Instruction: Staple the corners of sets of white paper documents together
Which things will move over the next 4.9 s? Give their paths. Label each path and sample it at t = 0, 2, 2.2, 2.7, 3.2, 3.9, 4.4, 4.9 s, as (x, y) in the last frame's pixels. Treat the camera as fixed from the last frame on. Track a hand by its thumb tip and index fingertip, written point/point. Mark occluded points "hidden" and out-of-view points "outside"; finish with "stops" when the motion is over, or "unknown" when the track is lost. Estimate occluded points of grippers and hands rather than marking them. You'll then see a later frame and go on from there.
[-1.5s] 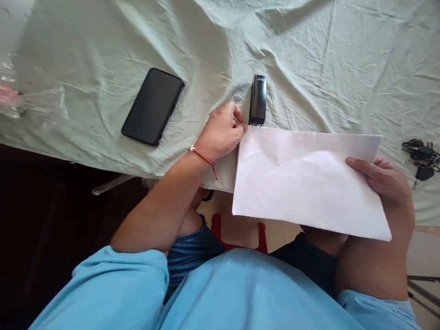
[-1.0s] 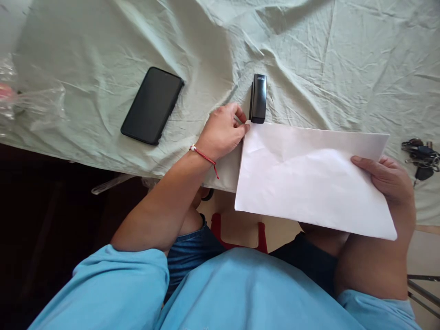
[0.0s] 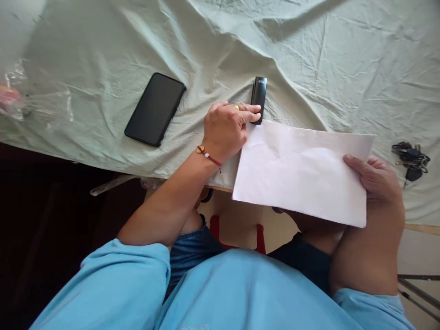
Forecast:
stack of white papers: (304, 172) (310, 114) (307, 116) (305, 122) (308, 122) (294, 118) (302, 117) (301, 110)
left hand: (242, 122)/(263, 119) (253, 124)/(245, 93) (260, 147)/(258, 95) (253, 148)/(253, 120) unknown
right hand: (342, 161)/(342, 159) (355, 135)/(364, 148) (353, 136)/(362, 143) (351, 134)/(355, 140) (353, 136)/(357, 134) (349, 136)/(349, 131) (343, 137)/(347, 132) (348, 135)/(351, 134)

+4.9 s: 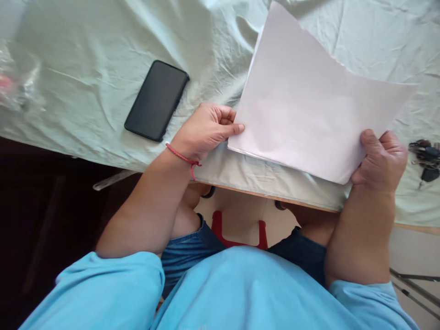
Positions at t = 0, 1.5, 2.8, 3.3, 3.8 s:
stack of white papers: (312, 105) (329, 94) (323, 97) (322, 92) (322, 92)
left hand: (253, 129)/(238, 133) (258, 125)/(236, 131) (254, 113)/(235, 126) (250, 106)/(230, 127) (247, 95)/(234, 124)
right hand: (362, 133)/(364, 131) (380, 129)/(379, 135) (378, 129)/(379, 147) (378, 128)/(375, 143) (380, 128)/(378, 151)

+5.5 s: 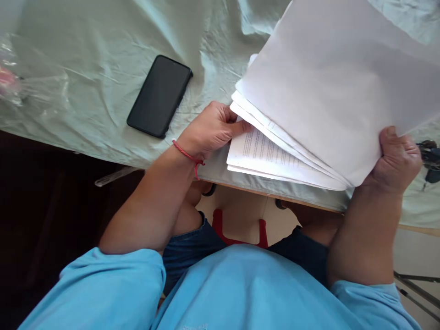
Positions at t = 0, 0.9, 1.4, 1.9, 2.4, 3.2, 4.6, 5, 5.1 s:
stack of white papers: (333, 90) (336, 90) (339, 90) (341, 89) (343, 89) (342, 89) (338, 90) (334, 90) (331, 88)
left hand: (265, 127)/(248, 129) (264, 122)/(244, 132) (260, 122)/(244, 131) (263, 132)/(245, 133) (256, 155)/(252, 139) (254, 152)/(257, 140) (258, 109)/(244, 127) (259, 123)/(246, 122) (258, 119)/(245, 119)
right hand: (394, 126)/(384, 135) (395, 125)/(387, 131) (400, 127)/(392, 128) unknown

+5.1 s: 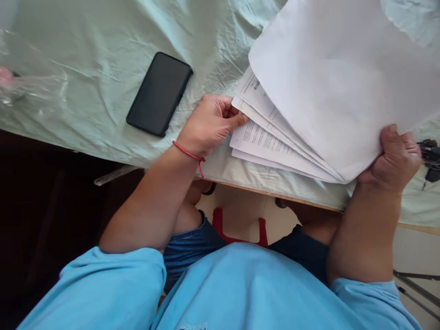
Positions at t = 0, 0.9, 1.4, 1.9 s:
stack of white papers: (333, 86) (324, 92) (323, 88) (325, 81)
left hand: (259, 117)/(246, 117) (250, 86)/(241, 100) (260, 90)/(246, 101) unknown
right hand: (390, 126)/(384, 138) (379, 129)/(376, 132) (365, 134)/(371, 127) (393, 132)/(391, 129)

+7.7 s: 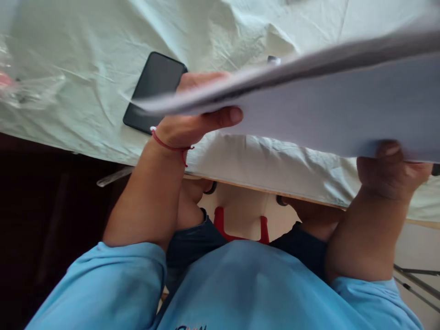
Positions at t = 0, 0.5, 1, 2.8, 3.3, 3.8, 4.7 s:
stack of white papers: (313, 99) (316, 134) (315, 90) (315, 77) (325, 72) (324, 97) (309, 169)
left hand: (246, 117)/(246, 91) (257, 126)/(261, 110) (248, 90)/(250, 113) (246, 65)/(240, 92) (248, 89)/(230, 114) (253, 81)/(252, 109) (254, 119)/(251, 131)
right hand: (371, 146)/(389, 126) (351, 142)/(364, 135) (345, 136)/(347, 130) (359, 134)/(360, 131) (365, 134)/(372, 132) (395, 127)/(385, 144) (349, 171)/(350, 168)

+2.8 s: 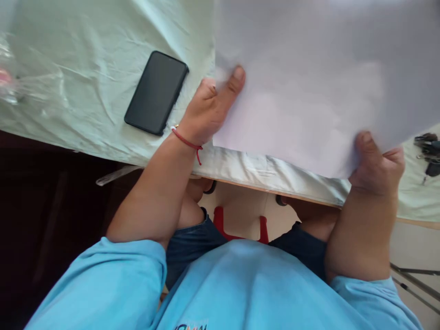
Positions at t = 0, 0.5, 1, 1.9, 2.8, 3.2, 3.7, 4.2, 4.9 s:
stack of white papers: (316, 77) (326, 72) (325, 97) (309, 169) (317, 175) (317, 164) (314, 165) (314, 164) (306, 153)
left hand: (248, 65)/(242, 91) (250, 89)/(231, 113) (254, 81)/(253, 108) (255, 119)/(252, 131) (253, 117)/(249, 132) (258, 113)/(250, 127) (274, 87)/(250, 107) (272, 99)/(248, 117) (265, 132)/(266, 105)
right hand: (360, 135)/(360, 131) (365, 134)/(372, 132) (395, 128)/(385, 145) (349, 172)/(350, 168) (361, 161)/(361, 160) (363, 154)/(362, 148) (363, 153)/(362, 147) (363, 153)/(361, 147) (364, 137)/(361, 132)

